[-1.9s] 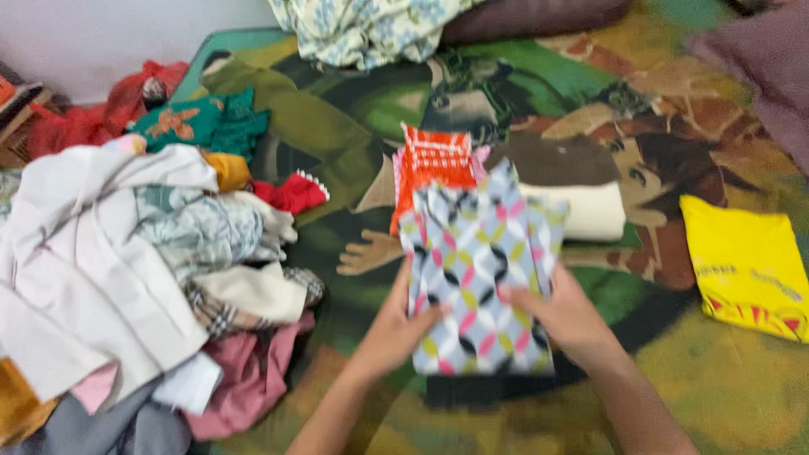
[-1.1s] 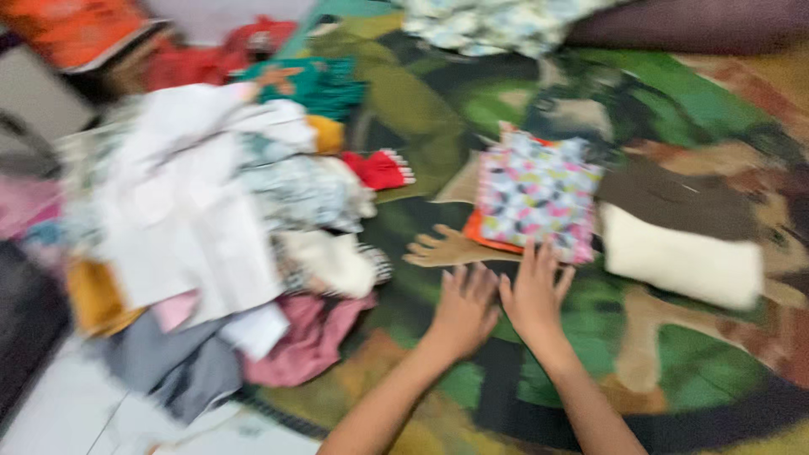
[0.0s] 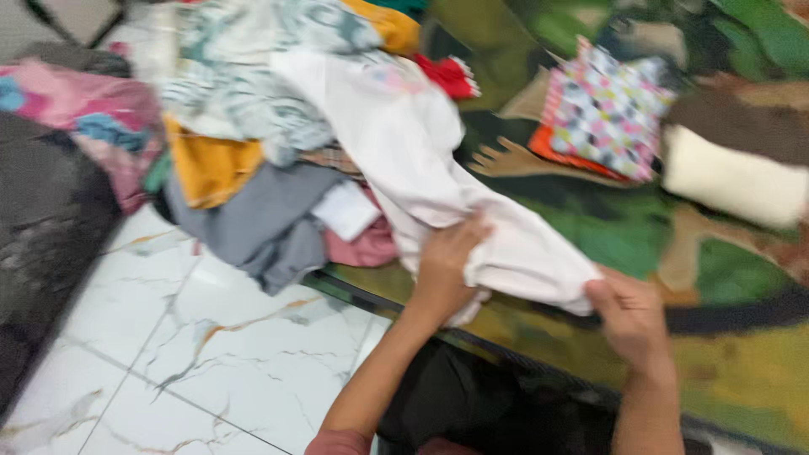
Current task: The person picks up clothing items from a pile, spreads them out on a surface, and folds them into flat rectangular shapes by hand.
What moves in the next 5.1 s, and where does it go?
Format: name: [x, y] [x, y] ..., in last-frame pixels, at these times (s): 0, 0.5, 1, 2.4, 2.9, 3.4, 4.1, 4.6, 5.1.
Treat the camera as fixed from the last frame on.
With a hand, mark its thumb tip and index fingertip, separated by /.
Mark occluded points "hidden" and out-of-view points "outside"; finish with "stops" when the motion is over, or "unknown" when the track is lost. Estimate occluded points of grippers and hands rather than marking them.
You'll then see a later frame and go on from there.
pink cartoon and star print shirt: [430, 190] [566, 283] [542, 307] [566, 320] [594, 325] [598, 340] [596, 316] [611, 333] [583, 336]
left hand: [485, 270]/[492, 229] [536, 313]/[534, 319] [443, 320]/[420, 298] [476, 259]/[479, 263] [537, 326]/[540, 293] [495, 307]/[514, 306] [496, 245]/[485, 219] [537, 301]/[531, 288] [546, 312]/[539, 302]
right hand: [593, 281]/[579, 272] [630, 340]/[647, 302] [641, 365]/[633, 361] [624, 377]/[615, 365] [553, 362]/[564, 340] [603, 417]/[616, 406] [706, 326]/[665, 319] [728, 334]/[691, 319] [595, 326]/[593, 310]

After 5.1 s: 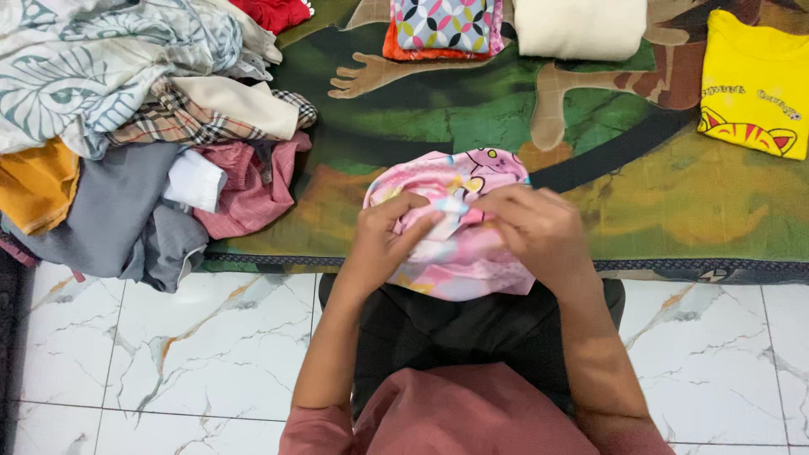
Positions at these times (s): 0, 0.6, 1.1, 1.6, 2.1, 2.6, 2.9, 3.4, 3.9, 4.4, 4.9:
pink cartoon and star print shirt: [451, 225] [450, 218] [446, 224] [445, 222] [448, 221] [447, 221] [443, 228] [455, 224] [457, 233] [459, 207] [487, 234]
left hand: [437, 216]/[431, 208] [395, 209]/[398, 214] [454, 251]/[457, 255] [432, 248]/[447, 237] [421, 228]/[420, 233] [414, 269]/[405, 268] [409, 295]/[391, 296] [446, 256]/[430, 222] [376, 233]/[373, 228] [368, 225]/[374, 209] [390, 257]/[395, 242]
right hand: [484, 213]/[472, 197] [521, 209]/[511, 213] [527, 219]/[502, 206] [484, 262]/[500, 232] [522, 230]/[491, 219] [511, 239]/[496, 246] [503, 218]/[519, 209] [551, 214]/[532, 195] [538, 205]/[543, 194] [507, 138]/[490, 112] [519, 250]/[524, 234]

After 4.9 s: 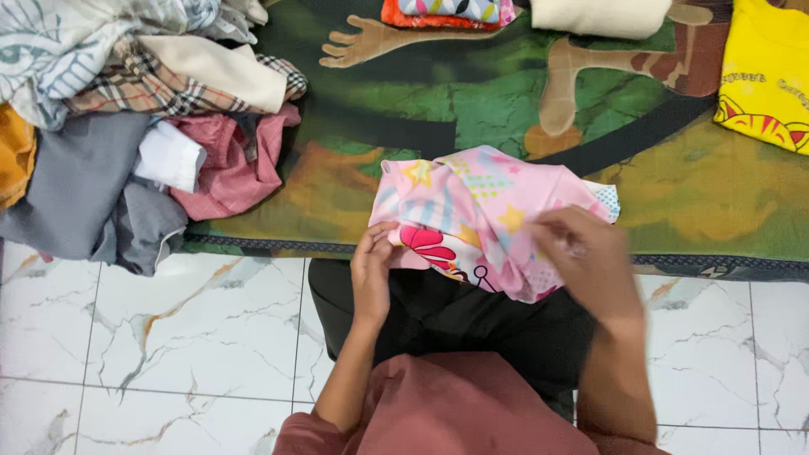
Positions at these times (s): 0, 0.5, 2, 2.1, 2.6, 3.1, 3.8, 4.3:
pink cartoon and star print shirt: [493, 221] [489, 228] [492, 225] [493, 219] [491, 216] [494, 217] [550, 227] outside
left hand: [390, 241]/[395, 226] [404, 234]/[375, 225] [462, 268]/[435, 228] [476, 266]/[471, 244] [447, 242]/[461, 241] [473, 270]/[463, 231] [493, 144]/[492, 177] [654, 14]/outside
right hand: [527, 240]/[533, 223] [507, 199]/[494, 217] [540, 235]/[535, 232] [538, 229]/[531, 237] [511, 236]/[505, 227] [515, 239]/[527, 234] [670, 241]/[650, 225] outside

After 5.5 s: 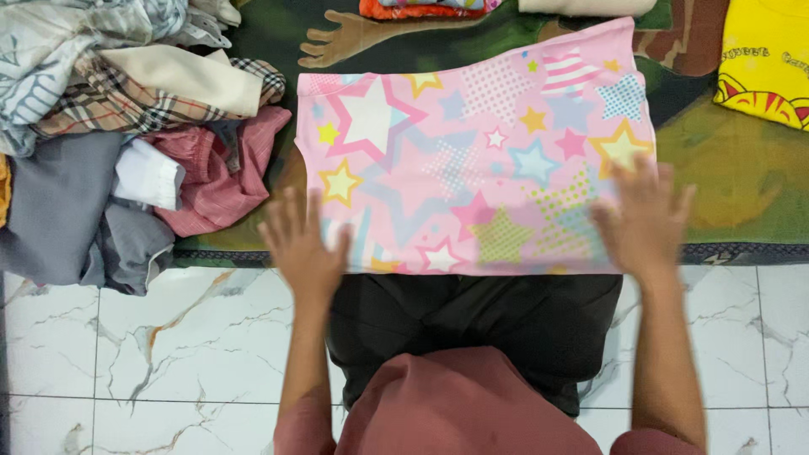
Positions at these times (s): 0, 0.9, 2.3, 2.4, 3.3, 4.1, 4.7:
pink cartoon and star print shirt: [474, 164] [479, 183] [490, 174] [498, 167] [490, 159] [498, 132] [489, 141]
left hand: [344, 226]/[307, 190] [310, 268]/[303, 272] [365, 64]/[362, 48] [386, 80]/[374, 40] [355, 270]/[368, 256] [318, 160]/[314, 154] [402, 176]/[384, 144]
right hand: [588, 206]/[612, 163] [649, 271]/[664, 281] [639, 47]/[661, 40] [617, 64]/[674, 18] [574, 264]/[581, 252] [661, 159]/[668, 143] [581, 156]/[632, 112]

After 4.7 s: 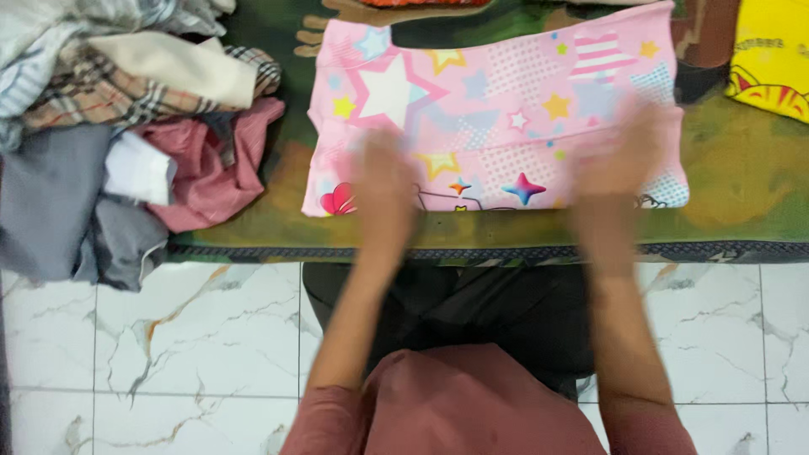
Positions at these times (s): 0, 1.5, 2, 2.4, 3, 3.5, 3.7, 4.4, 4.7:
pink cartoon and star print shirt: [496, 126] [496, 126] [509, 122] [512, 163] [509, 166] [509, 166] [509, 166] [502, 172] [505, 172]
left hand: [408, 164]/[391, 131] [347, 182]/[305, 150] [332, 194]/[323, 202] [331, 237]/[327, 234] [403, 212]/[372, 174] [423, 226]/[367, 180] [462, 205]/[436, 163] [401, 112]/[403, 76] [347, 129]/[334, 107]
right hand: [593, 148]/[650, 104] [609, 175]/[643, 130] [659, 170]/[674, 178] [690, 209]/[699, 212] [352, 268]/[333, 214] [572, 138]/[574, 94] [564, 142]/[564, 114] [606, 99]/[604, 67] [667, 112]/[680, 102]

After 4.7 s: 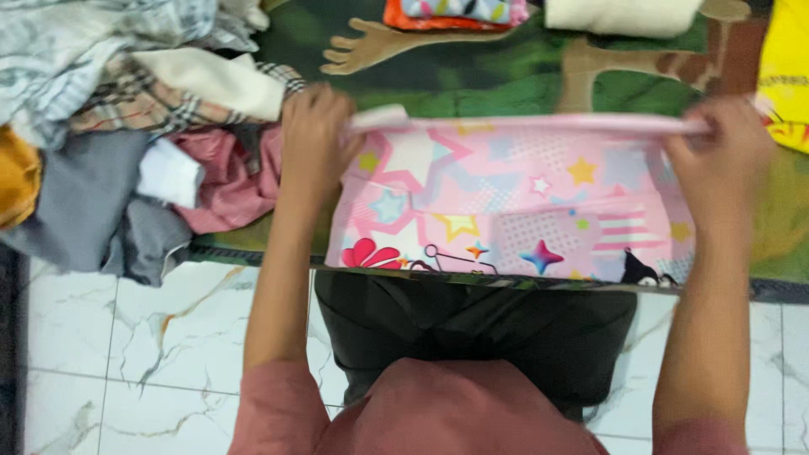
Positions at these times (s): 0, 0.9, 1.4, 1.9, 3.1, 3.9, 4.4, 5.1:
pink cartoon and star print shirt: [512, 196] [519, 224] [522, 215] [496, 217] [528, 217] [578, 181] [612, 217] [599, 225]
left hand: [360, 143]/[349, 122] [358, 246]/[345, 222] [342, 160]/[332, 173] [338, 164]/[327, 179] [350, 189]/[319, 169] [539, 233]/[546, 172] [573, 248]/[568, 190] [564, 244]/[547, 175]
right hand: [679, 142]/[693, 134] [658, 248]/[672, 240] [480, 224]/[482, 184] [645, 201]/[672, 162] [600, 194]/[627, 159] [568, 194]/[582, 171] [653, 244]/[656, 219] [551, 222]/[562, 178]

